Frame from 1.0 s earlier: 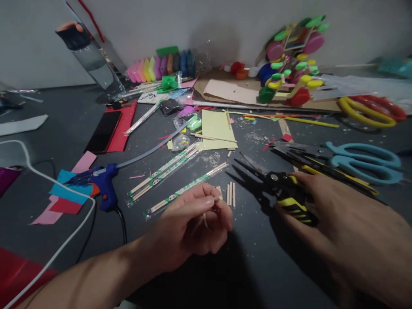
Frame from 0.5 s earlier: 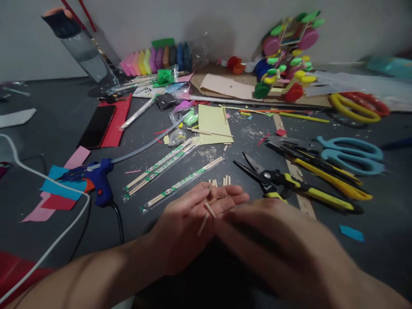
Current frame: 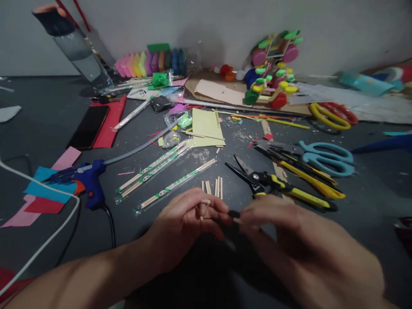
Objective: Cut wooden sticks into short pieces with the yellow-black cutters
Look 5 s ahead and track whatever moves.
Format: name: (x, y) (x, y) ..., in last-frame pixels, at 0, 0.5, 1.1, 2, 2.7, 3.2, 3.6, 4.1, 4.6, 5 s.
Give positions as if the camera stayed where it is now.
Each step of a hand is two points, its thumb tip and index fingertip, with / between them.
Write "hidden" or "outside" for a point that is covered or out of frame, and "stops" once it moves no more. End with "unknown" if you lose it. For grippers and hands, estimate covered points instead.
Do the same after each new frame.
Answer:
yellow-black cutters: (270, 186) (270, 186) (266, 184) (265, 213) (260, 217) (260, 216) (267, 204) (267, 182) (270, 182) (283, 181)
bunch of short wooden stick pieces: (205, 209) (206, 216) (187, 207) hidden hidden hidden (189, 196) (199, 207) (188, 188) (196, 187)
left hand: (210, 194)/(213, 212) (233, 217)/(225, 230) (218, 211)/(212, 213) (203, 197)/(217, 201) (206, 203)/(214, 213) (208, 199)/(218, 209) (206, 192)/(212, 208) (206, 182)/(220, 195) (189, 171)/(199, 168) (187, 163)/(209, 166)
right hand: (242, 216)/(238, 233) (232, 212)/(219, 214) (267, 198)/(270, 177) (262, 223)/(249, 186) (263, 229)/(245, 197) (259, 227)/(246, 192) (262, 211)/(251, 188) (264, 190)/(264, 171) (264, 190)/(276, 170) (253, 194)/(246, 187)

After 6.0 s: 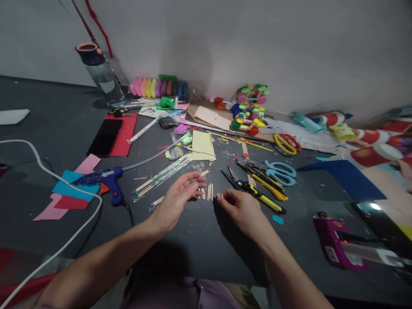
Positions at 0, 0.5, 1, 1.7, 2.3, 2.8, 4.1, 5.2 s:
left hand: (201, 181)/(204, 175) (203, 184)/(205, 184) (203, 185)/(205, 186) (202, 185)/(205, 187) (199, 199)/(202, 190) (203, 201)/(205, 186) (215, 211)/(216, 210) (206, 192)/(213, 193)
right hand: (215, 196)/(222, 205) (218, 193)/(223, 200) (225, 191)/(219, 185) (220, 195)/(224, 202) (220, 201)/(218, 195) (219, 201)/(220, 200) (213, 202)/(203, 192) (207, 156)/(208, 150)

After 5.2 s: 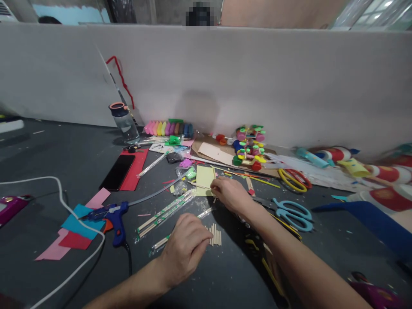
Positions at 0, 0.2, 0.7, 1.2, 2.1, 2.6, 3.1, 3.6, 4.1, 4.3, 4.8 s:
yellow-black cutters: (256, 237) (256, 237) (256, 237) (256, 237) (256, 237) (256, 237) (256, 237) (256, 243) (259, 250) (244, 259) (243, 266)
long wooden stick: hidden hidden (200, 204) (203, 233) (206, 239) (208, 244) (200, 244) (206, 248) (209, 248) (207, 244) (207, 245)
left hand: (207, 237)/(214, 239) (207, 239)/(214, 241) (194, 218)/(195, 205) (205, 232)/(211, 235) (207, 237)/(209, 241) (210, 244)/(213, 248) (204, 237)/(205, 239) (209, 248)/(212, 255) (207, 253)/(212, 255) (204, 243)/(208, 252) (209, 248)/(217, 251)
right hand: (209, 192)/(210, 186) (199, 190)/(201, 183) (203, 208)/(205, 209) (205, 237)/(204, 247) (206, 244)/(203, 252) (207, 250)/(210, 267) (240, 238)/(235, 230) (262, 264)/(263, 241) (261, 263)/(251, 234) (243, 268)/(233, 238) (246, 277)/(235, 248)

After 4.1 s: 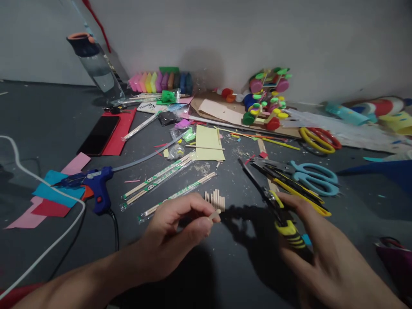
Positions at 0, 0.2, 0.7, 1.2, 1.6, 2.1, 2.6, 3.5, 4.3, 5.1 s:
yellow-black cutters: (282, 217) (261, 228) (257, 235) (255, 239) (253, 235) (256, 238) (254, 240) (258, 241) (259, 241) (268, 232)
long wooden stick: (213, 215) (211, 210) (210, 211) (210, 213) (208, 209) (209, 208) (209, 209) (212, 209) (215, 212) (217, 212)
left hand: (210, 221)/(217, 224) (206, 208)/(211, 220) (213, 215)/(224, 218) (215, 213)/(221, 224) (217, 211)/(217, 225) (215, 209)/(219, 215) (217, 210)/(217, 221) (214, 208)/(218, 224) (213, 208)/(222, 218) (218, 212)/(224, 216)
right hand: (282, 232)/(270, 198) (257, 237)/(246, 203) (258, 246)/(247, 214) (259, 253)/(246, 222) (256, 248)/(251, 236) (253, 250)/(245, 227) (254, 253)/(252, 243) (257, 255)/(249, 234) (256, 253)/(248, 232) (256, 247)/(251, 222)

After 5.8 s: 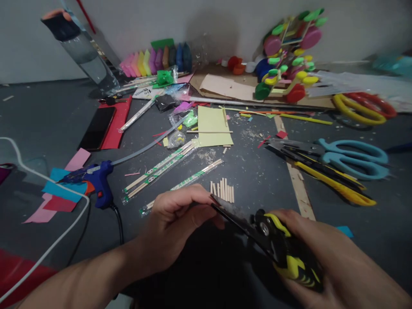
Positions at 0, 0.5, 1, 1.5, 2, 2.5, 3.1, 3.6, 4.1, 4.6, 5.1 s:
yellow-black cutters: (278, 240) (292, 230) (278, 241) (277, 239) (286, 235) (284, 204) (287, 191) stops
long wooden stick: (216, 206) (221, 207) (214, 205) (214, 205) (221, 208) (216, 210) (218, 219) (212, 219) (214, 225) (221, 231) (222, 234)
single short wooden stick piece: hidden hidden hidden hidden hidden hidden hidden (234, 195) (233, 194) (229, 225) (227, 228)
left hand: (216, 205)/(222, 220) (218, 205)/(227, 214) (216, 204)/(218, 228) (214, 204)/(221, 220) (218, 206)/(228, 219) (219, 214)/(225, 215) (218, 207)/(216, 211) (224, 198)/(212, 207) (227, 204)/(216, 212) (241, 216)/(233, 231) (240, 220)/(226, 241)
right hand: (277, 253)/(260, 230) (275, 244)/(270, 227) (279, 257)/(272, 243) (277, 253)/(264, 231) (271, 246)/(266, 225) (274, 217)/(280, 199) (277, 207)/(292, 178) (240, 211)/(234, 196) (236, 198)/(232, 190) (228, 232)/(220, 214) (230, 237)/(217, 217)

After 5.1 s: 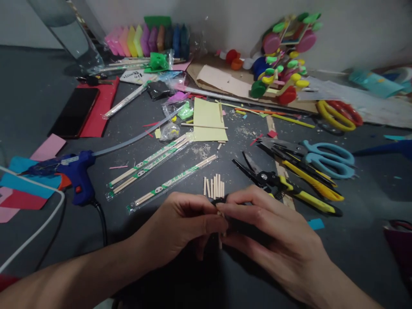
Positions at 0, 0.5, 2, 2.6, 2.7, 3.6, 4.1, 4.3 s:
long wooden stick: (220, 232) (219, 225) (227, 225) (230, 223) (229, 223) (247, 219) (250, 231) (247, 239)
single short wooden stick piece: (224, 225) (224, 218) hidden hidden hidden hidden (240, 247) (240, 261)
left hand: (239, 218)/(222, 237) (233, 211)/(227, 231) (230, 223)/(232, 225) (229, 207)/(220, 235) (228, 204)/(222, 247) (232, 229)/(222, 259) (240, 251)/(232, 276) (245, 268)/(236, 292)
right hand: (225, 233)/(215, 214) (220, 223)/(224, 232) (226, 230)/(226, 243) (241, 225)/(237, 236) (245, 224)/(239, 234) (235, 221)/(231, 230) (242, 230)/(246, 244) (240, 243)/(246, 253)

